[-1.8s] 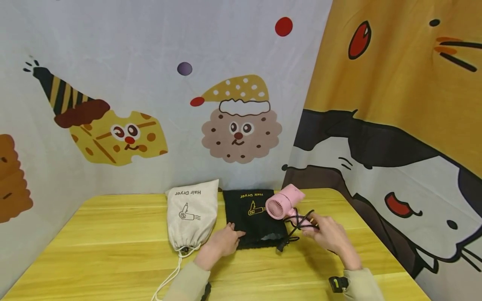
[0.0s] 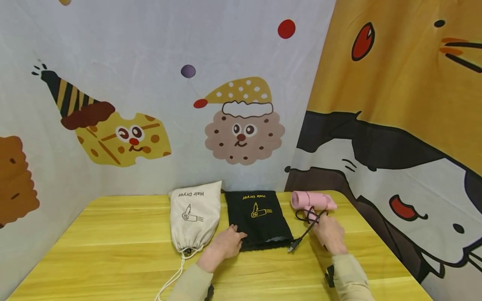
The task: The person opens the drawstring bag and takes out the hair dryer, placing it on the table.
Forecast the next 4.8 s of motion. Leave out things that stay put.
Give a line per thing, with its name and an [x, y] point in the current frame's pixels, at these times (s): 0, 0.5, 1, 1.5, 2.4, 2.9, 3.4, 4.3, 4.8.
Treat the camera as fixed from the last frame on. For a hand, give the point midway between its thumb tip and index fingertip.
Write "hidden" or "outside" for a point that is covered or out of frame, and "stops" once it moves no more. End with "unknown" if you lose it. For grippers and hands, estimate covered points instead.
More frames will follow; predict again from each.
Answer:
black drawstring bag: [258, 219] [258, 219] [258, 219] [257, 218] [257, 219] [259, 219] [267, 220] stops
cream drawstring bag: [194, 217] [194, 217] [194, 217] [194, 217] [194, 217] [197, 217] [196, 217] [204, 215] [212, 213]
right hand: [317, 226] [318, 227] [319, 227] [275, 225] [265, 236] [267, 237] [275, 238] [278, 239] [252, 225]

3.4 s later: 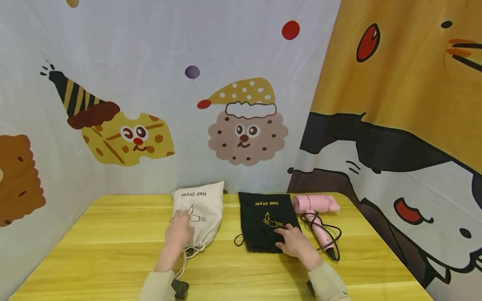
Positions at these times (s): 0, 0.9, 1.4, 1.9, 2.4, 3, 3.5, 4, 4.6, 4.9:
cream drawstring bag: [199, 217] [206, 215] [214, 214] stops
left hand: [189, 221] [202, 222] [209, 222] [207, 233] [205, 241] [200, 241] stops
right hand: [277, 240] [280, 240] [254, 226] [227, 231] [221, 239] stops

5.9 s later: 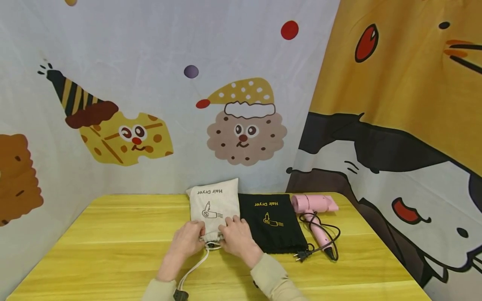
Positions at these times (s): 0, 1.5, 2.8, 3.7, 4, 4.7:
right hand: [223, 238] [229, 232] [232, 230] [236, 231] stops

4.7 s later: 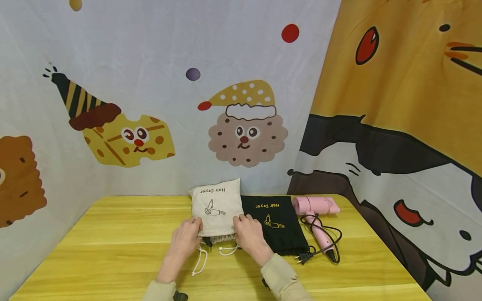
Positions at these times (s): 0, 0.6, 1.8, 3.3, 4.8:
right hand: [238, 230] [240, 229] [244, 229] [249, 230] [223, 230]

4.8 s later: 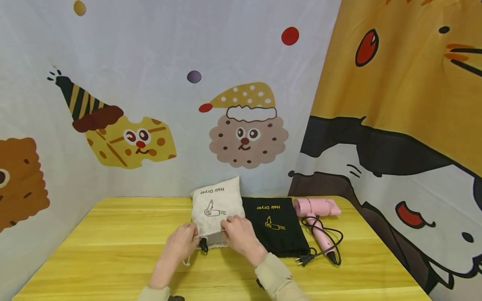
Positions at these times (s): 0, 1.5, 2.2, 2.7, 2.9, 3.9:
white hair dryer: hidden hidden [201, 230] [201, 231] [200, 232] [193, 237]
right hand: [224, 231] [220, 222] [226, 227] [231, 234] [232, 236] [230, 239]

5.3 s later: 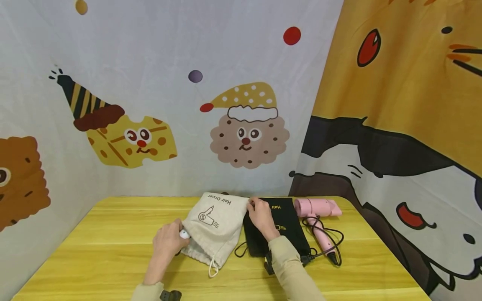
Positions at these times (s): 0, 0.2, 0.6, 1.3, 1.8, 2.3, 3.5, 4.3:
right hand: [249, 202] [250, 201] [251, 206] [254, 206] [256, 206] [257, 206] [243, 227] [243, 228]

